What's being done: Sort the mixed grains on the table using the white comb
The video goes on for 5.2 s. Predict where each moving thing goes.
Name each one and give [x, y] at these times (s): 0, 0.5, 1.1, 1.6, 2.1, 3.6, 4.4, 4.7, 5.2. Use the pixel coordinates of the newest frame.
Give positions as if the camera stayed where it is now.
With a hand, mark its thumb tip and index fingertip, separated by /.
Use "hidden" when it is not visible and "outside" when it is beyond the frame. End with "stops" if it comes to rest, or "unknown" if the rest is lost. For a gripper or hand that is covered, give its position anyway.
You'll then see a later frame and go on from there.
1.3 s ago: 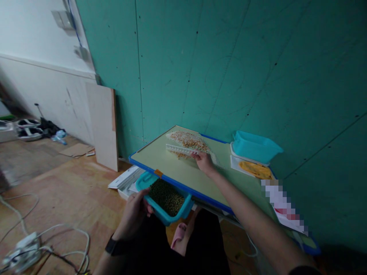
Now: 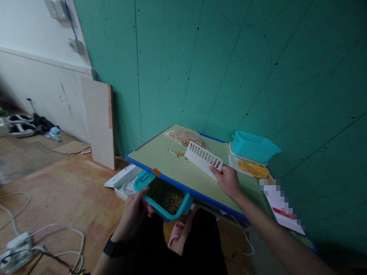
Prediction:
white slotted comb: [204, 160] [200, 161] [190, 165] [186, 165] [186, 172] [174, 145] [171, 150] [172, 153] [186, 162]
right hand: [210, 166]/[211, 174] [208, 168]/[208, 175] [198, 173]/[194, 173] [195, 173]/[192, 176] [196, 184]/[192, 187] [179, 150]/[180, 152] [178, 154]/[179, 157] [181, 157]/[182, 162] [194, 168]/[192, 168]

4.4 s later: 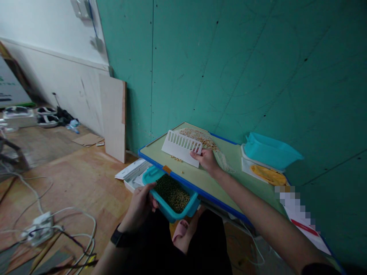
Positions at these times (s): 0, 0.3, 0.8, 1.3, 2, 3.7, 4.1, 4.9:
white slotted comb: [182, 148] [183, 151] [197, 161] [203, 170] [193, 158] hidden [193, 146] [192, 147]
right hand: [189, 153]/[189, 156] [192, 156]/[192, 161] [206, 168]/[203, 169] [211, 179]/[207, 178] [200, 165]/[197, 165] unknown

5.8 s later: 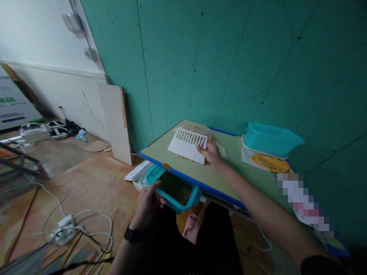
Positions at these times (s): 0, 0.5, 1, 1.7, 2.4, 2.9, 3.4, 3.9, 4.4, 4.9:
white slotted comb: [188, 145] [186, 147] [184, 148] [179, 151] [184, 140] [179, 142] [174, 146] [176, 157] [201, 138] [196, 141]
right hand: [195, 147]/[197, 148] [193, 149]/[195, 149] [192, 151]/[193, 150] [187, 157]/[186, 157] [189, 144]/[191, 144] [185, 147]/[186, 147] [180, 150]/[182, 151] [185, 159]/[184, 159] [207, 142]/[207, 143] [203, 144]/[203, 144]

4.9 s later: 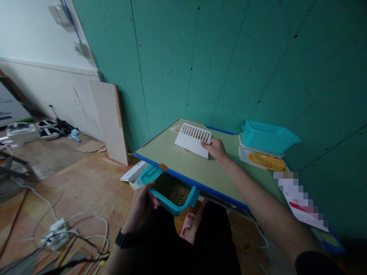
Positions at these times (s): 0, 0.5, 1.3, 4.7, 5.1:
white slotted comb: [193, 140] [189, 142] [182, 147] [205, 145] [218, 145]
right hand: [200, 143]/[201, 143] [194, 145]/[196, 146] [188, 150]/[190, 151] [215, 160]/[211, 161] [225, 157]/[223, 161]

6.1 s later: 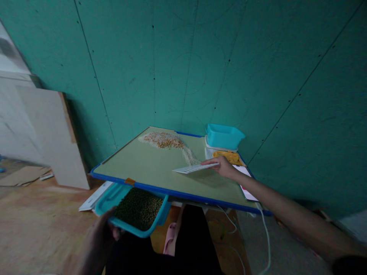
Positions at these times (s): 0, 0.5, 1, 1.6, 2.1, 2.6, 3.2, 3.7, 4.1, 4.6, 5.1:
white slotted comb: [196, 167] [192, 153] [190, 150] [181, 141] [178, 149] [173, 142] [168, 138] [164, 137] [166, 139] stops
teal container of green beans: [134, 209] [134, 208] [135, 209] [136, 207] [137, 209] [125, 215] stops
left hand: [117, 207]/[112, 227] [116, 208]/[112, 230] [118, 208]/[116, 233] [118, 207]/[121, 232] [118, 208]/[118, 234] [104, 215]/[100, 243] [105, 212]/[101, 238] [104, 213]/[100, 241] stops
right hand: [207, 168]/[201, 166] [198, 154]/[198, 153] [195, 152]/[197, 152] [183, 148]/[182, 147] [179, 154]/[177, 154] [175, 148]/[175, 149] [171, 144]/[171, 144] [168, 142]/[168, 142] [170, 143]/[170, 143] [167, 140]/[166, 140] [166, 141]/[166, 141]

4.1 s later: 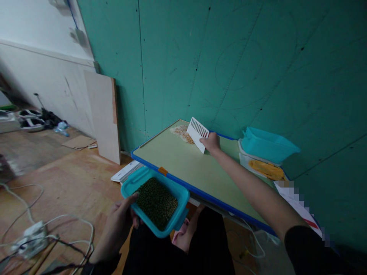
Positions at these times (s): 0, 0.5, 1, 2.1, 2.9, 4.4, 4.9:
white slotted comb: [198, 134] [197, 135] [196, 136] [198, 136] [187, 130] [191, 134] [192, 136]
right hand: [201, 140]/[201, 140] [199, 136]/[198, 136] [198, 137]/[197, 137] [200, 137]/[200, 137] [188, 132]/[191, 130] [193, 136]/[199, 139] [195, 139]/[198, 140]

